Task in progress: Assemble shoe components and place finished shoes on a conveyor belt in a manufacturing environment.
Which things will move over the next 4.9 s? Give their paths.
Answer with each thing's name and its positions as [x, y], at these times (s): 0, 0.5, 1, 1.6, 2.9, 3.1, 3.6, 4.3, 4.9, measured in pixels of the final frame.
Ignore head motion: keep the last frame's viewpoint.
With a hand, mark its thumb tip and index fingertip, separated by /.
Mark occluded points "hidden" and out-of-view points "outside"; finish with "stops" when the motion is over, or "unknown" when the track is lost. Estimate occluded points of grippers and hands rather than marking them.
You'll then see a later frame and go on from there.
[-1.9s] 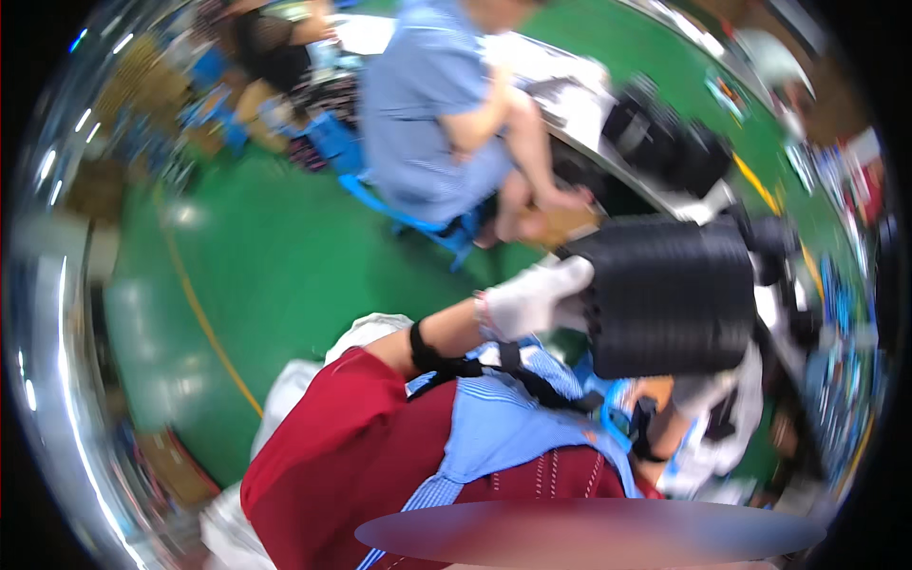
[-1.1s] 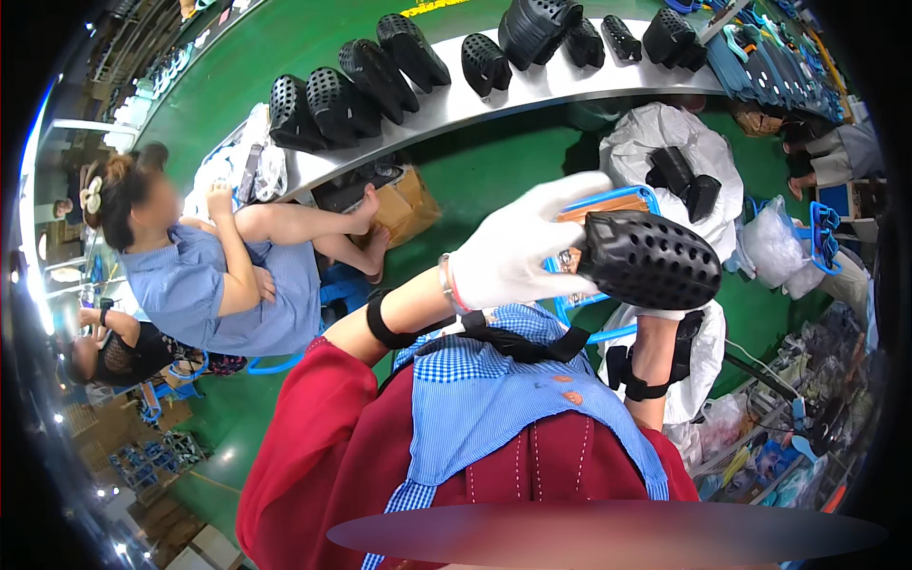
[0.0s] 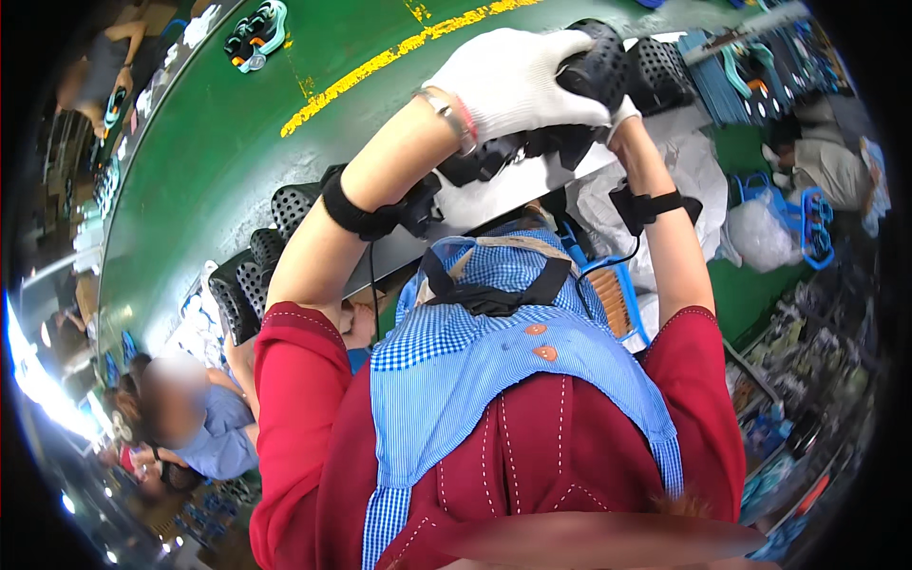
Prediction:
stack of black perforated shoe inserts: [591, 78] [532, 80] [527, 98] hidden [527, 86] stops
left hand: [601, 117]/[593, 49] [565, 117]/[530, 71] [486, 104]/[438, 77] [428, 106]/[433, 110] [462, 160]/[456, 158] [466, 176]/[464, 167] [441, 137]/[442, 129] [416, 149]/[420, 141] [422, 187]/[420, 181]
right hand: [590, 75]/[565, 68] [528, 76]/[516, 83] [454, 72]/[436, 90] [356, 326]/[365, 341] [391, 260]/[393, 266] [466, 121]/[463, 126] [570, 85]/[564, 86] outside outside

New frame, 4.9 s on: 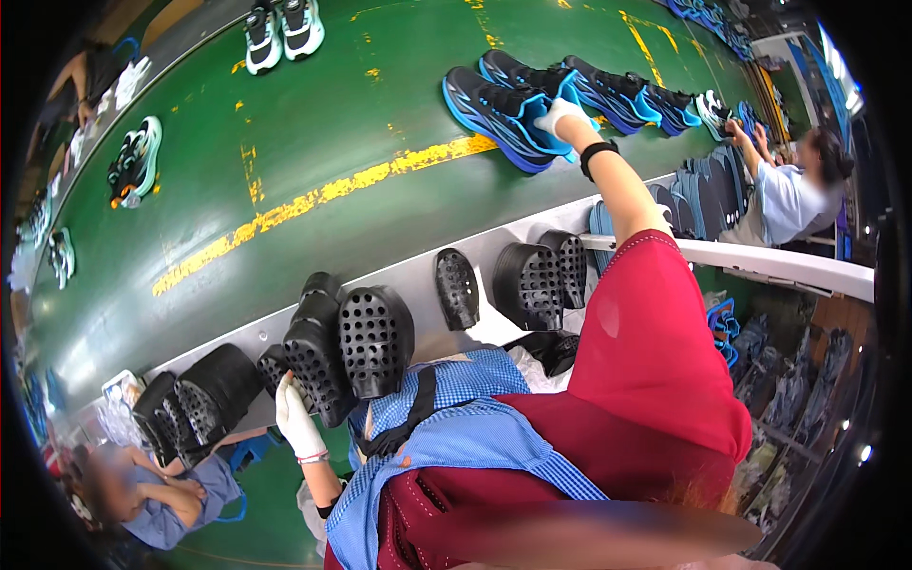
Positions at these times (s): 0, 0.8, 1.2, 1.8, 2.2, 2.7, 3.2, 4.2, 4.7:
black and blue sneaker: [496, 118] [393, 153] [323, 175] [293, 206] [266, 216] [266, 216] [266, 216] [266, 216] [279, 187]
black and blue sneaker: [530, 85] [464, 153] [388, 158] [341, 185] [282, 197] stops
black perforated shoe insert: hidden hidden hidden [149, 443] [151, 419] [103, 446] [221, 265] [279, 249] hidden
left hand: [286, 386]/[287, 371] [283, 388]/[285, 372] [289, 409]/[289, 393] [179, 464]/[171, 458] [165, 447]/[158, 435] [139, 467]/[119, 463] [136, 351]/[123, 270] [245, 223]/[259, 226] [334, 232]/[325, 229]
right hand: [537, 121]/[552, 116] [413, 133]/[443, 123] [353, 147]/[370, 135] [366, 163]/[372, 156] [378, 207]/[377, 188] [287, 259]/[286, 228] [278, 310]/[222, 237] [285, 270]/[320, 247] [281, 190]/[305, 177]

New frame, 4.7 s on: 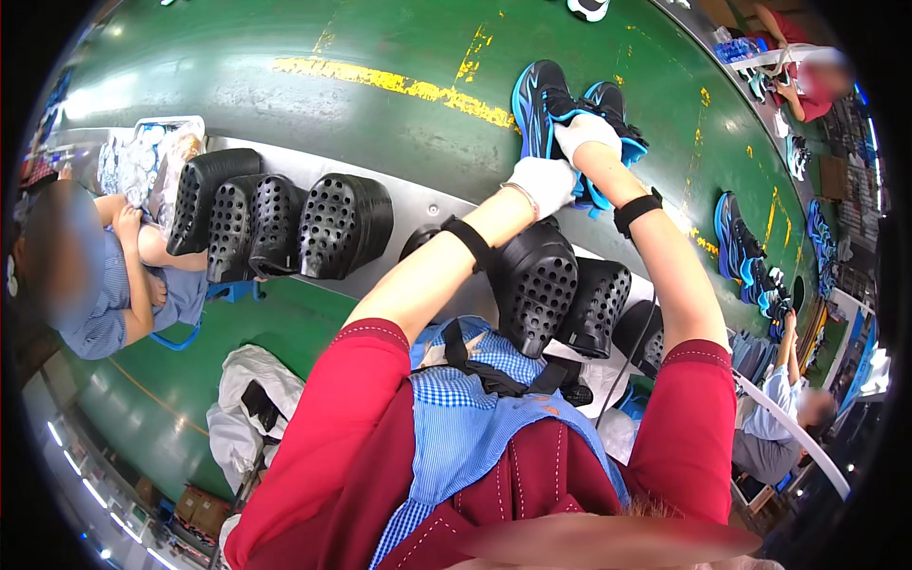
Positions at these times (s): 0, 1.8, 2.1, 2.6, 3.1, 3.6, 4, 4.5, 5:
black and blue sneaker: [542, 117] [512, 162] stops
black and blue sneaker: [610, 125] [610, 125] [610, 125] [610, 125] [610, 125] [610, 125] [610, 125] [610, 125] [543, 127]
black perforated shoe insert: [229, 228] [229, 228] [233, 218] [226, 224] [519, 165] [694, 236] [642, 158] [636, 160] [655, 201]
left hand: [571, 196]/[561, 185] [249, 238]/[241, 224] [225, 260]/[218, 242] [217, 268]/[216, 246] [437, 298]/[434, 254] [738, 299]/[714, 159] [630, 127]/[628, 115] [612, 176]/[608, 170] [522, 180]/[540, 158]
right hand: [559, 127]/[574, 134] [678, 256]/[670, 229] [668, 262]/[660, 235] [655, 253]/[647, 228] [654, 294]/[639, 239] [741, 262]/[720, 239] [701, 240]/[671, 226] [662, 243]/[661, 237] [661, 245]/[654, 243]

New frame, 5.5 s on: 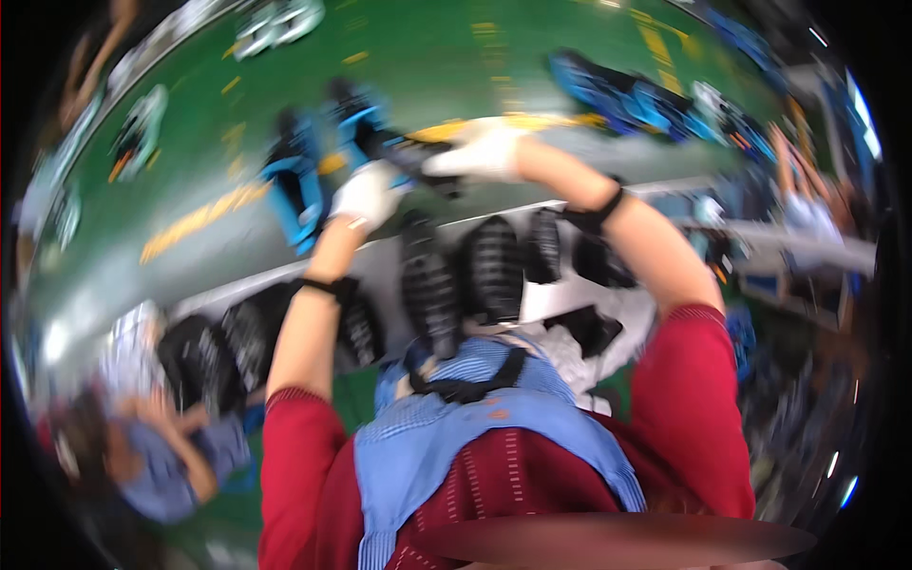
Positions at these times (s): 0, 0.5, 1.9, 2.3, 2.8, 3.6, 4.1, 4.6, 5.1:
black and blue sneaker: [294, 178] [294, 178] [294, 178] [294, 178] [294, 178] [268, 163] [252, 159] [241, 141] [214, 187]
black and blue sneaker: [363, 131] [352, 135] [349, 141] [366, 136] [330, 138] [336, 163] [310, 170] [288, 166] [263, 182]
left hand: [410, 186]/[398, 180] [407, 198]/[397, 188] [396, 203]/[398, 187] [398, 191]/[393, 192] [360, 160]/[351, 164] [336, 172]/[314, 180] [289, 178]/[264, 182] [270, 156]/[240, 144] [339, 267]/[315, 236]
right hand: [432, 168]/[457, 167] [373, 165]/[381, 159] [339, 152]/[335, 139] [389, 147]/[397, 134] [620, 190]/[600, 174] [617, 256]/[604, 244] [620, 273]/[610, 260] [701, 167]/[699, 172] [676, 127]/[679, 124]

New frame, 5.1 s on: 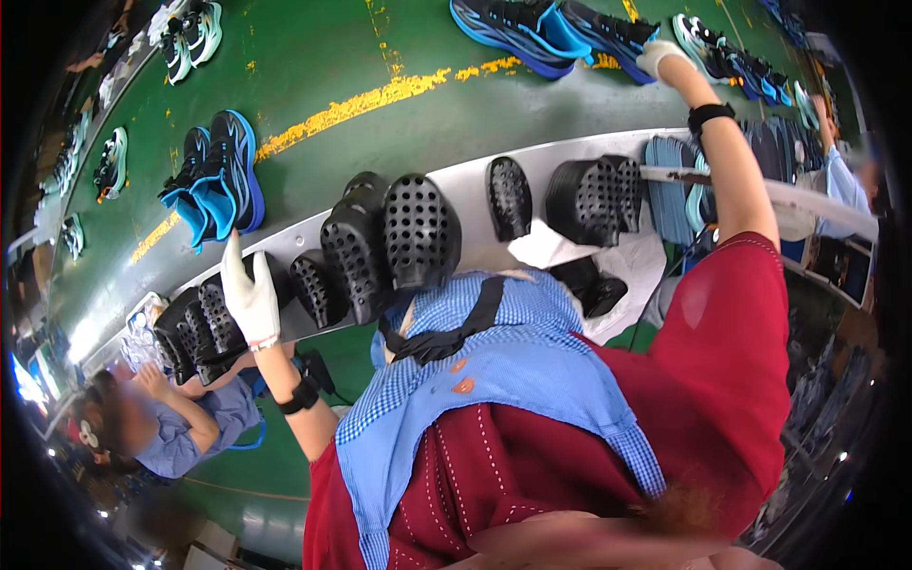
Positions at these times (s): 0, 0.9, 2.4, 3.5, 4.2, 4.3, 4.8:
black and blue sneaker: [519, 31] [502, 38] [378, 66] [347, 97] stops
black and blue sneaker: [613, 38] [562, 20] [437, 65] [403, 90] stops
black perforated shoe insert: [318, 286] [318, 286] [318, 286] [321, 265] [319, 266] [318, 268] [230, 236]
left hand: [256, 257]/[233, 235] [296, 283]/[281, 264] [259, 338]/[247, 324] [343, 302]/[322, 263] [330, 303]/[310, 262] [324, 310]/[303, 266] [270, 277]/[200, 245]
right hand: [641, 57]/[649, 55] [538, 37]/[556, 31] [406, 40]/[426, 37] [382, 308]/[374, 296] [371, 318]/[371, 295] [369, 317]/[370, 293] [325, 277]/[338, 229]

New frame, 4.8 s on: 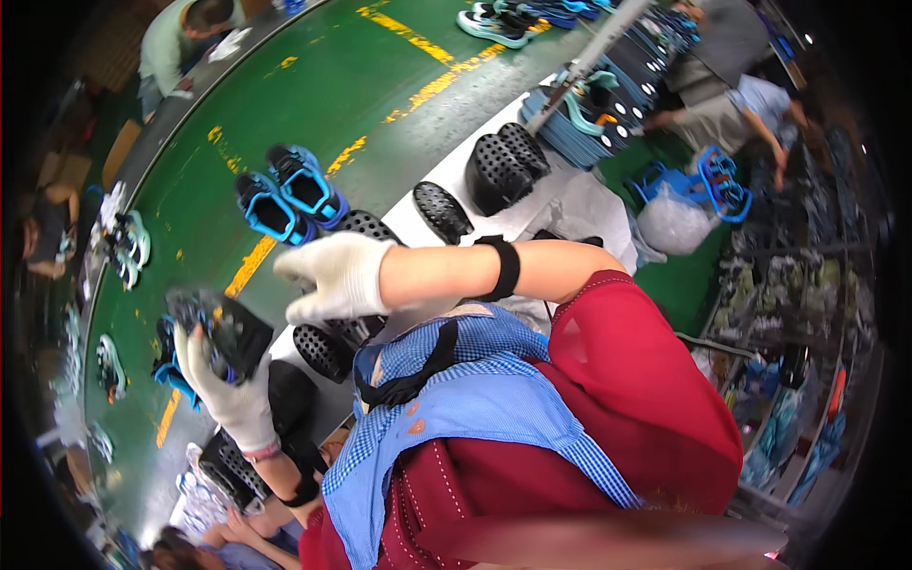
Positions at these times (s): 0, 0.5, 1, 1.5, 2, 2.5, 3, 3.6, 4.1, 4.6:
black and blue sneaker: [271, 211] [271, 211] [271, 211] [271, 211] [260, 233] [265, 230] [252, 237] [250, 246] [243, 258] [207, 277]
black perforated shoe insert: [221, 328] [235, 241] [230, 261] [239, 237] [269, 226] hidden hidden hidden hidden hidden
black perforated shoe insert: hidden hidden hidden hidden hidden hidden hidden [376, 250] [375, 249] [315, 230]
left hand: [263, 347]/[197, 327] [155, 279]/[175, 217] [147, 263]/[164, 258] [219, 260]/[225, 258] [312, 233]/[307, 237] [310, 244]/[313, 242] [308, 247]/[307, 249] [295, 266]/[275, 248] [279, 279]/[259, 264] [246, 251]/[254, 222]
right hand: [295, 314]/[293, 282] [262, 190]/[252, 192] [247, 270]/[216, 228] [255, 228]/[266, 211] [271, 215]/[282, 203] [265, 226]/[261, 221] [264, 248]/[270, 237] [421, 213]/[415, 203] [413, 281]/[398, 254] [367, 227]/[338, 209]

